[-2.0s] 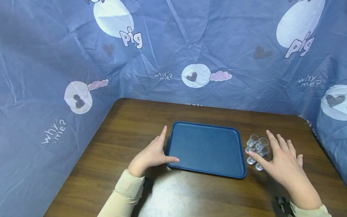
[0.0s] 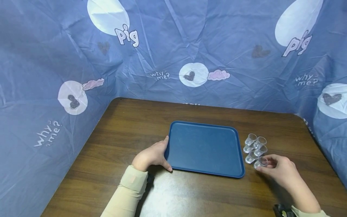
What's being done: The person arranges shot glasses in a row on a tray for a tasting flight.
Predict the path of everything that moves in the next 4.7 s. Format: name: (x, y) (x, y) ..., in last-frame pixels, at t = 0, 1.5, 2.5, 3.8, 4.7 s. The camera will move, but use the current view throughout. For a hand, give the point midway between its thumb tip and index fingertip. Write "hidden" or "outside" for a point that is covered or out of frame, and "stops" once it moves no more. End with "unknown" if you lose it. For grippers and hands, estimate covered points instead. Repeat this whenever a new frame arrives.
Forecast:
clear shot glass: (260, 163) (260, 154) (229, 147) (192, 140) (182, 141)
right hand: (254, 161) (252, 154) (224, 145) (189, 139) (179, 140)

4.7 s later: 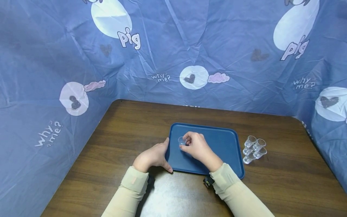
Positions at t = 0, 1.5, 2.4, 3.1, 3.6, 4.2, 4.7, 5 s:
right hand: (179, 141) (198, 137) (234, 140) (245, 145) (246, 149) (244, 154) stops

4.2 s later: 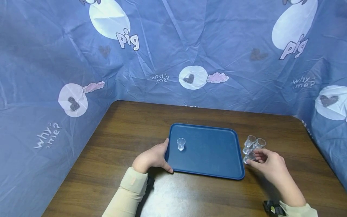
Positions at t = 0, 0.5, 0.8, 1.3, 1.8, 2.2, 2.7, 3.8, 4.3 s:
clear shot glass: (249, 158) (249, 158) (249, 158) (249, 158) (244, 153) (234, 150) (221, 146) (196, 143) (193, 145)
right hand: (244, 154) (244, 156) (244, 157) (244, 157) (239, 152) (229, 149) (217, 146) (192, 143) (190, 145)

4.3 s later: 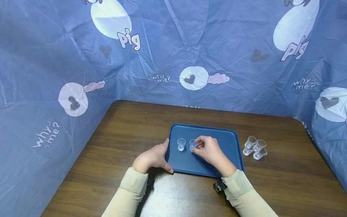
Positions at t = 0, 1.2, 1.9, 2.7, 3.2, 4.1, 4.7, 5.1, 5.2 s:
right hand: (190, 145) (198, 142) (212, 140) (233, 140) (248, 143) (255, 151) stops

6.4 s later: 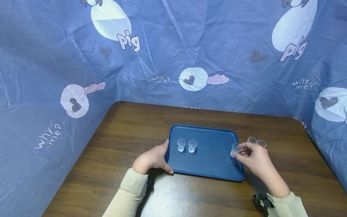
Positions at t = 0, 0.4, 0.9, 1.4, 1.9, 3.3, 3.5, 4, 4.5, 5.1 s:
clear shot glass: (236, 150) (225, 148) (211, 148) (204, 148) stops
right hand: (231, 150) (220, 148) (207, 148) (200, 148) (200, 148) (235, 139) (242, 139) (257, 139) (258, 142) (256, 146)

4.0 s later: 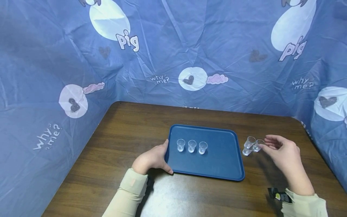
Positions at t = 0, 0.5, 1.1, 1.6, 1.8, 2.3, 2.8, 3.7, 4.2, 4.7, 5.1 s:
clear shot glass: (259, 145) (259, 145) (259, 145) (258, 145) (259, 144) (262, 139) (239, 140) (216, 148) stops
right hand: (256, 139) (258, 142) (255, 146) (253, 145) (254, 145) (255, 138) (233, 139) (212, 146) (210, 148) (217, 145) (229, 139)

